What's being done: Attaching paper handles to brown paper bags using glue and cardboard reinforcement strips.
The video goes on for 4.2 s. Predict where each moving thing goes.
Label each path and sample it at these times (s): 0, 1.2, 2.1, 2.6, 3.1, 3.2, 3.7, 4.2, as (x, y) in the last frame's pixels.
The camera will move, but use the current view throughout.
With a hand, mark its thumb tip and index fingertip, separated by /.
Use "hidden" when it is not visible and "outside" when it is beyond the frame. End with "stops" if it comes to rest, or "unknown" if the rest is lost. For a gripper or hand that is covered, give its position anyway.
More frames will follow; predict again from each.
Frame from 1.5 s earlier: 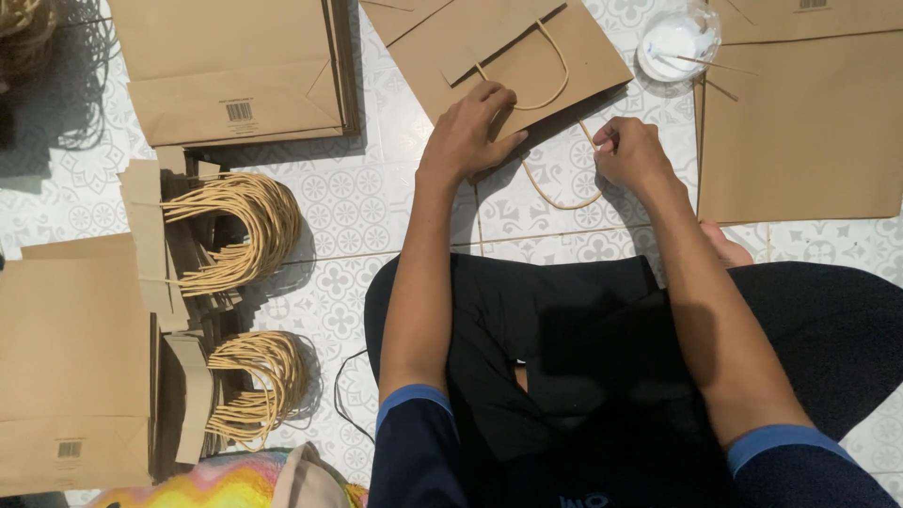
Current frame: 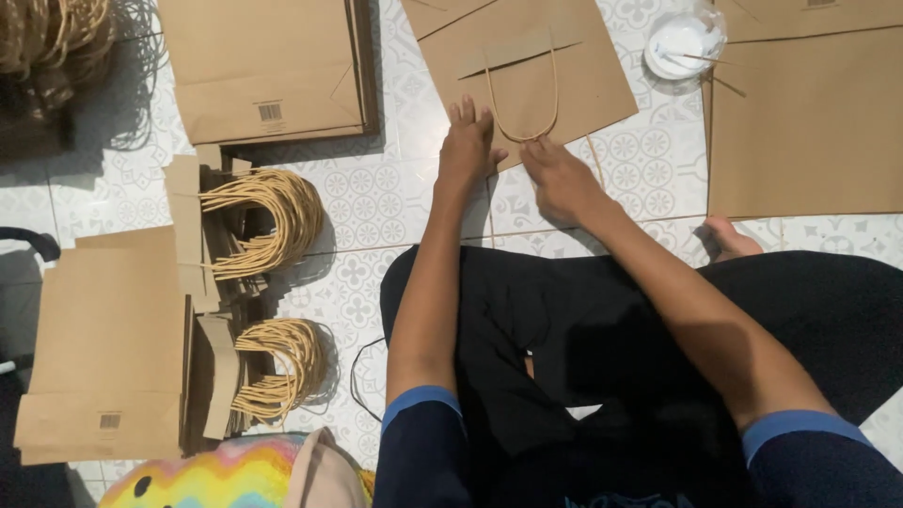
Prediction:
twisted paper handle: (595, 164) (570, 193) stops
left hand: (503, 156)/(488, 110) (482, 148)/(481, 107) (476, 119)/(477, 118) (475, 122)/(479, 126) (486, 162)/(476, 107) (487, 161)/(479, 112) (488, 161)/(470, 99) (517, 170)/(465, 107)
right hand: (544, 179)/(518, 149) (510, 200)/(480, 166) (501, 203)/(484, 164) (508, 184)/(484, 145) (520, 184)/(505, 149) (518, 186)/(503, 152) (574, 174)/(568, 141) (534, 180)/(517, 149)

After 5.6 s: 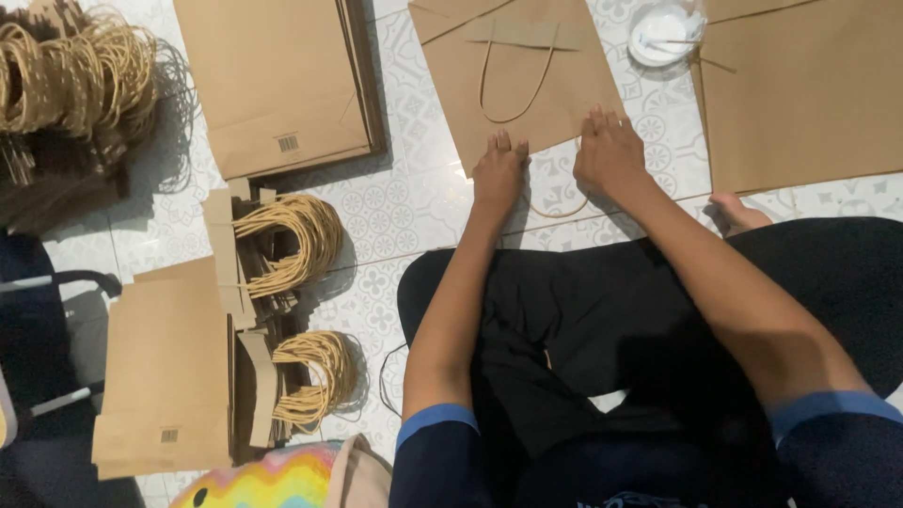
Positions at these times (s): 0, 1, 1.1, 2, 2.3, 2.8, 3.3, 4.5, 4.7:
twisted paper handle with cardboard strip: (518, 65) (518, 65) (518, 65) (528, 96) (526, 120) (520, 174) (521, 101) (563, 90) (563, 90)
wooden glue applicator stick: (686, 41) (686, 41) (686, 41) (676, 17) (681, 12) (678, 17) (701, 3) (615, 20) (614, 21)
left hand: (524, 161)/(525, 144) (496, 112)/(470, 110) (491, 110)/(469, 108) (480, 103)/(485, 112) (471, 109)/(469, 119) (493, 142)/(483, 135) (504, 111)/(506, 110) (531, 110)/(514, 87) (533, 109)/(512, 80)
right hand: (585, 149)/(587, 117) (661, 72)/(660, 67) (730, 28)/(733, 37) (688, 17)/(688, 21) (681, 20)/(682, 12) (675, 23)/(676, 15) (722, 5)/outside (641, 9)/outside (640, 10)/outside

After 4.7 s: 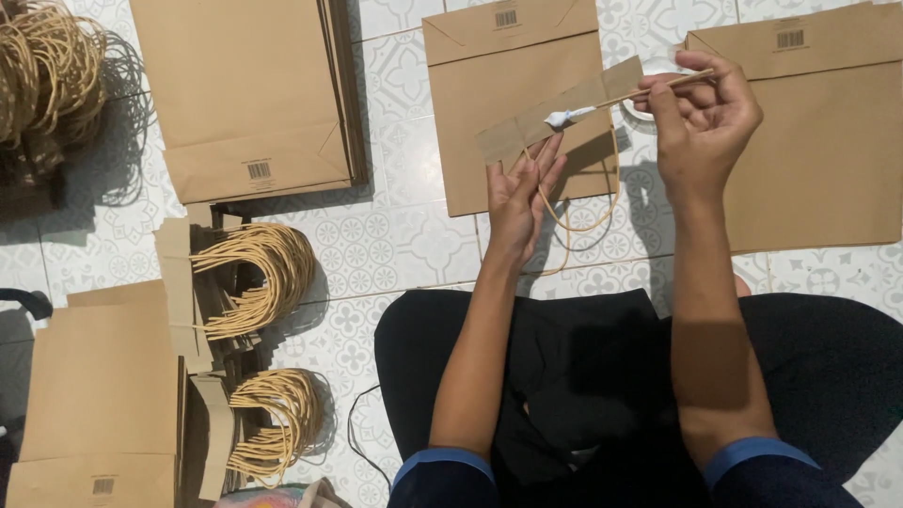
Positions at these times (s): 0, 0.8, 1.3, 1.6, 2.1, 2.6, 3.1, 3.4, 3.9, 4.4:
wooden glue applicator stick: (634, 96) (605, 107) (625, 100) (602, 109) (663, 86) (698, 75) (706, 70) (601, 109) (607, 107) (637, 96)
left hand: (536, 166)/(514, 128) (539, 166)/(523, 137) (543, 168)/(525, 138) (541, 167)/(528, 142) (541, 168)/(520, 132) stops
right hand: (660, 85)/(684, 59) (628, 99)/(649, 70) (647, 91)/(671, 60) (622, 100)/(645, 72) (692, 72)/(721, 45) (728, 66)/(761, 39) (736, 59)/(766, 34) (619, 103)/(640, 77) (627, 98)/(650, 71) (660, 80)/(685, 56)

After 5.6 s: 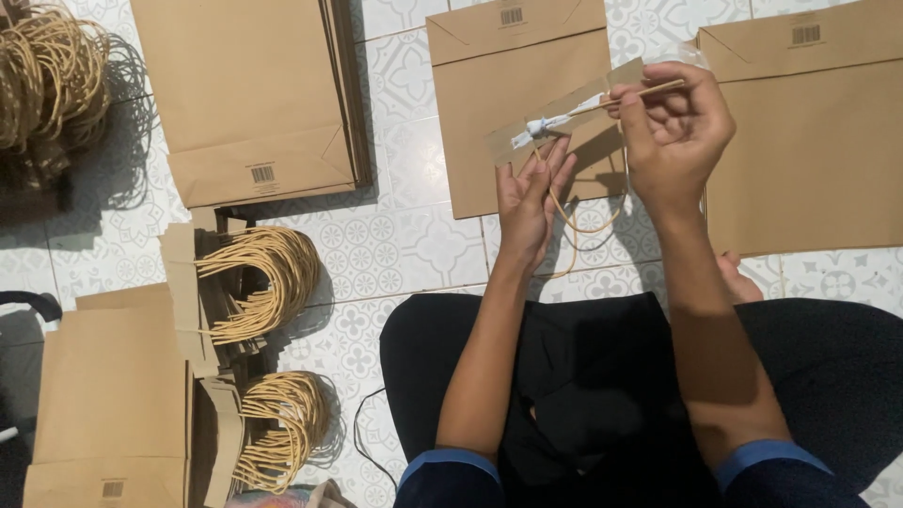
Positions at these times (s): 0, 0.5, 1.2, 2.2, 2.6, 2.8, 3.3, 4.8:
wooden glue applicator stick: (608, 104) (586, 116) (604, 107) (633, 96) (636, 97) (693, 76) (789, 56) (758, 70)
left hand: (545, 167)/(528, 139) (545, 166)/(525, 134) (541, 167)/(518, 131) (543, 170)/(521, 136) (542, 171)/(515, 132) (540, 170)/(512, 131) (525, 166)/(502, 131) (514, 161)/(509, 148)
right hand: (628, 99)/(651, 74) (606, 105)/(626, 79) (621, 97)/(645, 73) (653, 90)/(680, 64) (651, 89)/(679, 61) (717, 69)/(747, 43) (814, 50)/(843, 29) (779, 66)/(793, 61)

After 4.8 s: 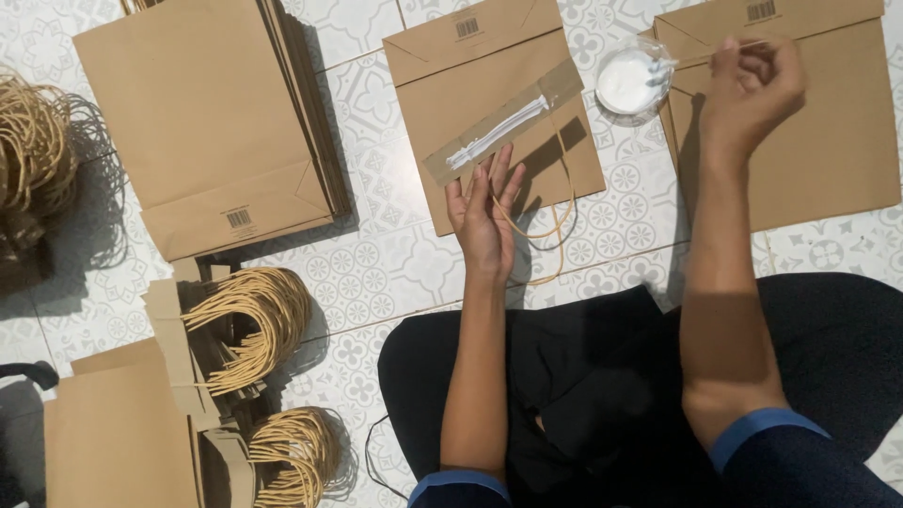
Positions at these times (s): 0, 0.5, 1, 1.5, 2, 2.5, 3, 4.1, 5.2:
wooden glue applicator stick: (708, 55) (597, 95) (672, 63) (666, 64) (645, 73) (638, 73) (555, 116) (549, 117) (563, 111)
right hand: (728, 48)/(741, 43) (622, 76)/(636, 74) (706, 40)/(725, 43) (698, 41)/(718, 47) (679, 49)/(694, 47) (667, 53)/(681, 50) (580, 96)/(593, 93) (572, 99)/(582, 96) (583, 97)/(594, 91)

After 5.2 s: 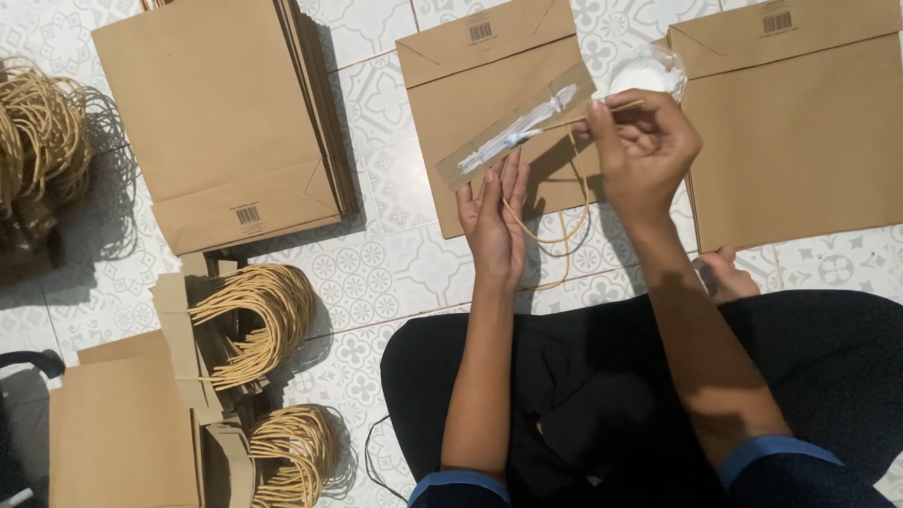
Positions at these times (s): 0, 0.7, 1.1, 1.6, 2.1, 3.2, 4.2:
wooden glue applicator stick: (574, 121) (664, 78) (664, 79) (631, 95) (560, 132) (623, 96) (672, 104)
left hand: (490, 176)/(480, 151) (489, 181)/(479, 159) (489, 182)/(479, 158) (489, 182)/(477, 158) (493, 175)/(486, 171) (489, 182)/(482, 158) (473, 174)/(468, 169)
right hand: (594, 108)/(605, 103) (697, 61)/(715, 64) (696, 60)/(714, 67) (662, 74)/(673, 76) (577, 109)/(594, 115) (648, 84)/(669, 64) (561, 147)/(539, 154)

